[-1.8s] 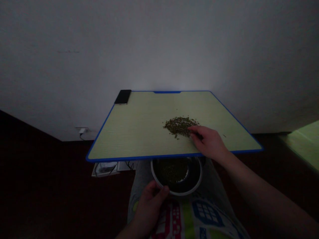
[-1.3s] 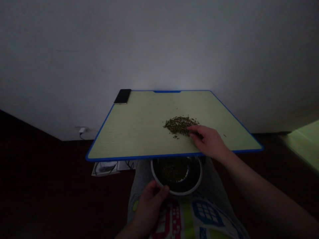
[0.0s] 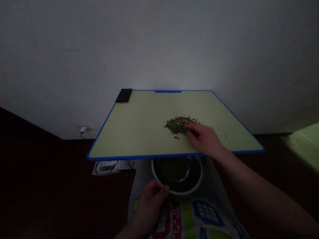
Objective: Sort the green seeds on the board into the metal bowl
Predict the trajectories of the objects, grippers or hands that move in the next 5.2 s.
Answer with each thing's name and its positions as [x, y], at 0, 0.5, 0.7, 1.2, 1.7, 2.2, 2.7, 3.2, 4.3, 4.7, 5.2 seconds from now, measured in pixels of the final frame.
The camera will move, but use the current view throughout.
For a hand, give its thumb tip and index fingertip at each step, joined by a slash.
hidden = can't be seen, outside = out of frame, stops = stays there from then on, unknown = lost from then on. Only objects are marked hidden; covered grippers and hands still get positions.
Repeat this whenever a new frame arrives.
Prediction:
clear plastic protractor: [183, 130] [185, 130] [184, 130] [185, 130] [184, 130] [182, 130] [181, 130] [182, 129] [175, 128] [172, 135] [173, 139]
right hand: [189, 132]/[183, 128] [190, 132]/[184, 128] [189, 131]/[183, 128] [191, 131]/[185, 127] [188, 131]/[183, 128] [188, 131]/[181, 128] [186, 131]/[180, 127] [188, 131]/[181, 127] [181, 128]/[174, 125] [178, 132]/[170, 130] [179, 137]/[171, 134]

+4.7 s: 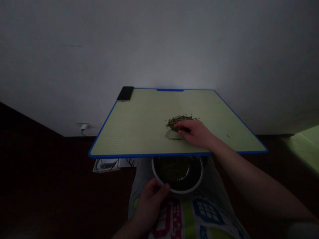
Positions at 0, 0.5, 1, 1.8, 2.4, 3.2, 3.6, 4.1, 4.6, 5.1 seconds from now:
clear plastic protractor: [173, 133] [174, 138] [188, 134] [173, 140] [173, 147] [178, 131] [177, 127] [176, 125] stops
right hand: [180, 130]/[172, 129] [180, 135]/[173, 133] [191, 134]/[187, 129] [179, 138]/[173, 135] [177, 145]/[171, 142] [182, 133]/[176, 128] [182, 128]/[176, 124] [180, 127]/[174, 123] [181, 126]/[176, 122] [180, 125]/[176, 120]

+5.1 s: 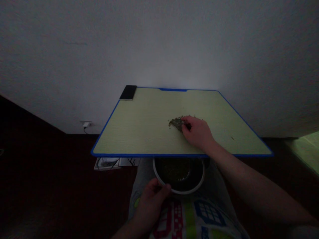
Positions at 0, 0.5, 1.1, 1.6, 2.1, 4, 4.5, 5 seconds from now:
clear plastic protractor: [178, 123] [177, 124] [170, 126] [164, 136] [170, 145] [202, 131] stops
pile of green seeds: [177, 122] [176, 123] [184, 121] [189, 123] stops
right hand: [183, 125]/[179, 120] [181, 124]/[177, 120] [177, 126]/[170, 121] [169, 131]/[161, 129] [175, 140]/[166, 138] [209, 132]/[203, 128] stops

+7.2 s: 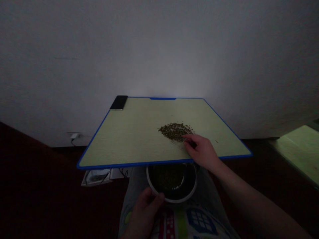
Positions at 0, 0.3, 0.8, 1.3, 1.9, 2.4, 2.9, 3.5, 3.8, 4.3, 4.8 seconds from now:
clear plastic protractor: [180, 141] [182, 139] [176, 135] [174, 140] [180, 143] [178, 143] [180, 143] [177, 147] stops
right hand: [186, 142]/[180, 138] [187, 140]/[182, 136] [181, 136]/[175, 132] [181, 139]/[174, 135] [186, 143]/[180, 139] [185, 144]/[178, 140] [188, 144]/[182, 141] [185, 148]/[178, 145] [185, 145]/[179, 142] stops

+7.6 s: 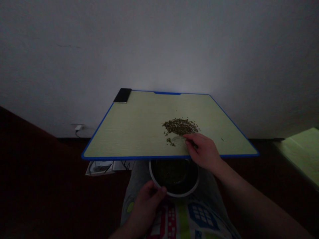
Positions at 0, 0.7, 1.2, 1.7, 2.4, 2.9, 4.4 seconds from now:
right hand: [188, 141]/[181, 138] [189, 142]/[182, 140] [186, 139]/[180, 135] [185, 136]/[177, 133] [187, 139]/[180, 137] [186, 139]/[179, 137] [184, 138]/[177, 136]

